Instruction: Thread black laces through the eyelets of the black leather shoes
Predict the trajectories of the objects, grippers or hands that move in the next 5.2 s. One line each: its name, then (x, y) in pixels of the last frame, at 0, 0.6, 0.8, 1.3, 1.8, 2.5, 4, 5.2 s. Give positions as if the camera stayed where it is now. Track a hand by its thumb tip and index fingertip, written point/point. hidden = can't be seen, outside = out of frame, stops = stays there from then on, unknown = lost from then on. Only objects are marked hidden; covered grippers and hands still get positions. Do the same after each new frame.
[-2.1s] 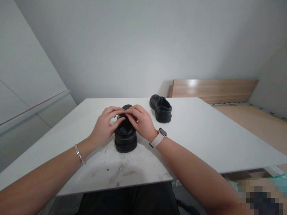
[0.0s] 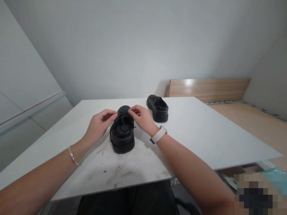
left hand: (119, 115)/(118, 115) (117, 115)/(117, 116) (118, 115)/(117, 115) (116, 113)/(112, 110) (114, 112)/(110, 106) (115, 114)/(115, 112) (118, 115)/(116, 112) (114, 115)/(111, 118)
right hand: (129, 111)/(128, 113) (131, 110)/(129, 111) (128, 111)/(129, 110) (132, 107)/(134, 108) (133, 106)/(133, 106) (125, 114)/(123, 114) (130, 113)/(130, 109) (140, 103)/(140, 103)

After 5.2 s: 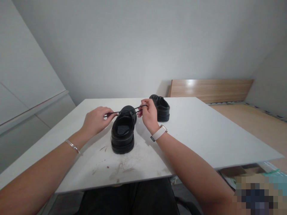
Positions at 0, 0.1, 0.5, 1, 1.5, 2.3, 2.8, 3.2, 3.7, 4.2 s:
black shoelace: (127, 112) (127, 112) (127, 110) (123, 118) (123, 117) (123, 119) (123, 118) (123, 117) (124, 115) (128, 114)
left hand: (117, 114)/(114, 117) (116, 113)/(112, 115) (113, 113)/(113, 118) (115, 110)/(116, 115) (121, 114)/(121, 113) (121, 114)/(118, 116) (119, 115)/(117, 114) (119, 115)/(115, 116) (115, 111)/(112, 110) (117, 116)/(117, 112)
right hand: (142, 102)/(142, 102) (143, 102)/(141, 104) (137, 103)/(136, 107) (133, 106)/(133, 114) (133, 112)/(133, 111) (132, 113)/(132, 114) (130, 113)/(130, 115) (130, 113)/(133, 116) (133, 109)/(135, 111) (144, 110)/(140, 106)

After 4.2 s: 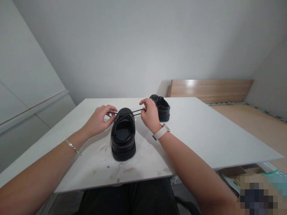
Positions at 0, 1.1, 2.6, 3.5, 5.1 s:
black shoelace: (128, 113) (135, 114) (118, 117) (120, 109) (65, 116)
left hand: (117, 116)/(117, 112) (113, 113)/(108, 120) (119, 114)/(117, 116) (114, 113)/(116, 111) (62, 87)/(48, 92)
right hand: (144, 110)/(140, 106) (148, 102)/(146, 95) (131, 113)/(128, 114) (133, 108)/(132, 110) (107, 109)/(101, 106)

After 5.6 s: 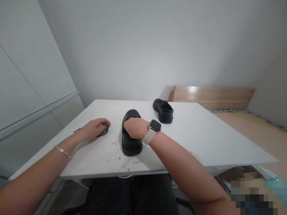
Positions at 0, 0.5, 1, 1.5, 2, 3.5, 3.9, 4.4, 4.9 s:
black leather shoe: (132, 134) (132, 135) (129, 145) (128, 133) (122, 116) (114, 104) stops
black leather shoe: (164, 111) (164, 111) (164, 111) (164, 111) (164, 111) (161, 109) (139, 116) (133, 127) (136, 132)
black shoelace: (101, 130) (89, 131) stops
black shoelace: (163, 102) (163, 102) (163, 102) (163, 102) (163, 102) (163, 102) (163, 102) (131, 115) (133, 120)
gray felt insole: hidden hidden hidden (89, 115) (100, 135) (111, 133) stops
left hand: (107, 126)/(109, 125) (117, 126)/(121, 123) (128, 129)/(127, 123) (92, 124)/(92, 117) (90, 142)/(98, 138) (142, 124)/(146, 123) (133, 111)/(134, 107) (129, 116)/(132, 114) (132, 119)/(136, 119)

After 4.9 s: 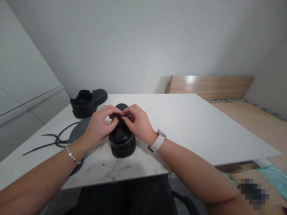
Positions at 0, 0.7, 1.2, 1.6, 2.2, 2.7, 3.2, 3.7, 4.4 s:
black shoelace: (122, 116) (118, 110) (118, 111) (120, 110) (123, 109) (118, 110) (120, 111) (122, 107) (120, 110)
left hand: (117, 117)/(122, 116) (116, 110)/(115, 110) (118, 112)/(118, 112) (117, 111)/(118, 112) (116, 113)/(116, 115) (106, 106)/(106, 110) (112, 114)/(111, 114) (102, 102)/(101, 102) (114, 109)/(113, 107)
right hand: (123, 117)/(121, 115) (116, 112)/(116, 110) (118, 112)/(116, 109) (120, 112)/(119, 112) (130, 107)/(126, 110) (123, 112)/(123, 112) (124, 113)/(125, 112) (134, 97)/(127, 96) (124, 111)/(123, 110)

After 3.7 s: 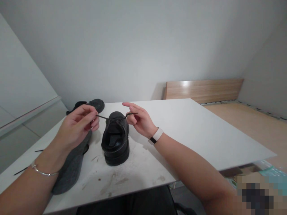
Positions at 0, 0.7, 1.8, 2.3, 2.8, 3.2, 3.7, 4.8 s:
black shoelace: (116, 119) (115, 122) (114, 119) (110, 121) (113, 122) (117, 120) (119, 120) (119, 117)
left hand: (97, 115)/(96, 115) (110, 120)/(109, 118) (102, 115)/(102, 113) (84, 110)/(88, 116) (108, 124)/(105, 122) (111, 122)/(111, 120) (112, 120)/(113, 118) (110, 116)/(109, 118)
right hand: (128, 108)/(122, 107) (120, 121)/(120, 120) (125, 108)/(129, 108) (126, 108)/(125, 111) (119, 119)/(119, 120) (124, 115)/(124, 117) (121, 112)/(125, 107) (128, 113)/(127, 106)

